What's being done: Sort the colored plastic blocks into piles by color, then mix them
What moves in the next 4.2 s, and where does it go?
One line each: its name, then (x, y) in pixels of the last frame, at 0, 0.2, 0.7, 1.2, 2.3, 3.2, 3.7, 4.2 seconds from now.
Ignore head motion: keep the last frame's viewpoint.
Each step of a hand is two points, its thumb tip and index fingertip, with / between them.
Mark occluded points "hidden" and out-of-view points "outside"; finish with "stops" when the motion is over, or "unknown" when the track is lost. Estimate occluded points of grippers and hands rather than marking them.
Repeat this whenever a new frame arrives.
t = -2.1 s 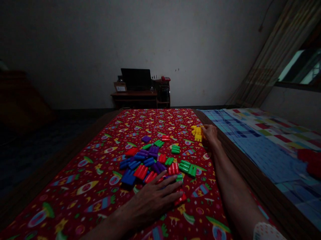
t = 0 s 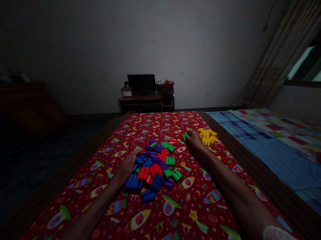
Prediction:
green plastic block: (171, 148) (171, 148) (181, 140) hidden hidden hidden hidden hidden
green plastic block: (177, 175) (177, 175) (177, 175) (177, 175) (177, 175) (177, 175) (177, 175) (183, 152)
right hand: (188, 137)/(187, 135) (186, 135)/(184, 131) (182, 141)/(181, 141) (179, 139)/(175, 133) (174, 145)/(176, 147) (174, 164)/(175, 162) unknown

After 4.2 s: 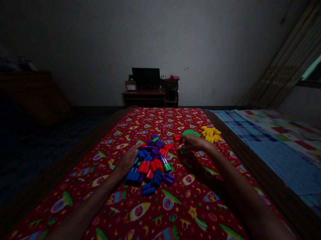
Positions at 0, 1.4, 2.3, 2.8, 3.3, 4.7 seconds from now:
green plastic block: (167, 167) (156, 152) hidden hidden hidden hidden
green plastic block: (155, 139) (155, 139) (155, 139) (179, 123) hidden hidden
left hand: (138, 150)/(143, 146) (152, 159)/(154, 155) (131, 146)/(137, 145) (132, 147)/(138, 147) stops
right hand: (183, 147)/(179, 144) (159, 151)/(155, 149) (162, 136)/(160, 134) (177, 125)/(178, 124) (193, 123)/(192, 125) (194, 137)/(191, 134)

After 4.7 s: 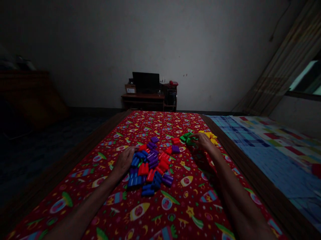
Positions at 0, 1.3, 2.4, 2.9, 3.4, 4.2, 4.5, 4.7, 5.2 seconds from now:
green plastic block: hidden hidden hidden hidden hidden (137, 167) (149, 150) (176, 135) hidden
pile of multicolored plastic blocks: (149, 167) (147, 168) (149, 169) (146, 171) (145, 172) (145, 174) (149, 170) stops
left hand: (134, 149)/(139, 150) (142, 154)/(145, 149) (141, 154)/(144, 150) (139, 154)/(143, 150) (135, 151)/(139, 146) stops
right hand: (192, 141)/(189, 138) (155, 164)/(155, 160) (188, 130)/(187, 128) (145, 165)/(145, 166) (141, 163)/(143, 159) (137, 171)/(137, 158) (153, 153)/(151, 149) (178, 137)/(177, 137) (191, 140)/(192, 140)

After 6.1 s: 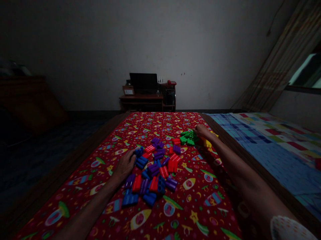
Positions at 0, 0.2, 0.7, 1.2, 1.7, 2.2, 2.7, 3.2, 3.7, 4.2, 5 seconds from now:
red plastic block: (176, 141) (176, 141) (176, 141) (174, 144) (214, 153) (218, 155) hidden hidden hidden hidden hidden
red plastic block: (173, 167) (173, 167) (173, 167) (173, 167) (173, 167) (171, 166) (205, 156) hidden hidden hidden hidden
red plastic block: (175, 159) (175, 159) (175, 159) (175, 159) (175, 159) (175, 159) (175, 159) (175, 159) (176, 157) (219, 161) hidden
right hand: (193, 129)/(196, 134) (193, 126)/(195, 132) (182, 141)/(180, 140) (177, 145)/(170, 143) (212, 155)/(209, 149) (174, 168)/(172, 163) (205, 153)/(203, 152) (192, 157)/(189, 154) (173, 163)/(172, 159) (217, 159)/(216, 158) (169, 152)/(167, 150)

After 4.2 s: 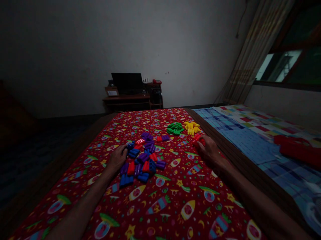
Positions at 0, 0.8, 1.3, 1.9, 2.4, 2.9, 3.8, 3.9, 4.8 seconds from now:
red plastic block: (160, 139) (157, 141) (195, 136) hidden hidden hidden hidden hidden hidden
red plastic block: (140, 142) (140, 142) (140, 142) (140, 142) (145, 138) (201, 134) hidden hidden hidden
right hand: (197, 143)/(197, 142) (158, 143)/(156, 143) (191, 139)/(190, 134) (150, 142)/(145, 140) (147, 140)/(146, 141) (202, 128)/(207, 137) (154, 145)/(151, 147) unknown

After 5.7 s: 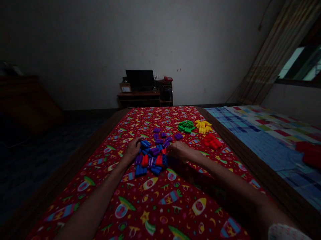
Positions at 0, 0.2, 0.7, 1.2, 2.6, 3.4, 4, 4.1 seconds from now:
red plastic block: (164, 152) (164, 150) (209, 138) hidden hidden hidden hidden hidden
red plastic block: (145, 161) (145, 161) (145, 161) (145, 161) (145, 161) (151, 154) (155, 150) (159, 148)
right hand: (171, 152)/(169, 151) (165, 154)/(161, 149) (211, 140)/(208, 135) (171, 151)/(170, 151) (206, 158)/(203, 160) (138, 167)/(140, 165) (153, 156)/(150, 149) (158, 151)/(154, 145)

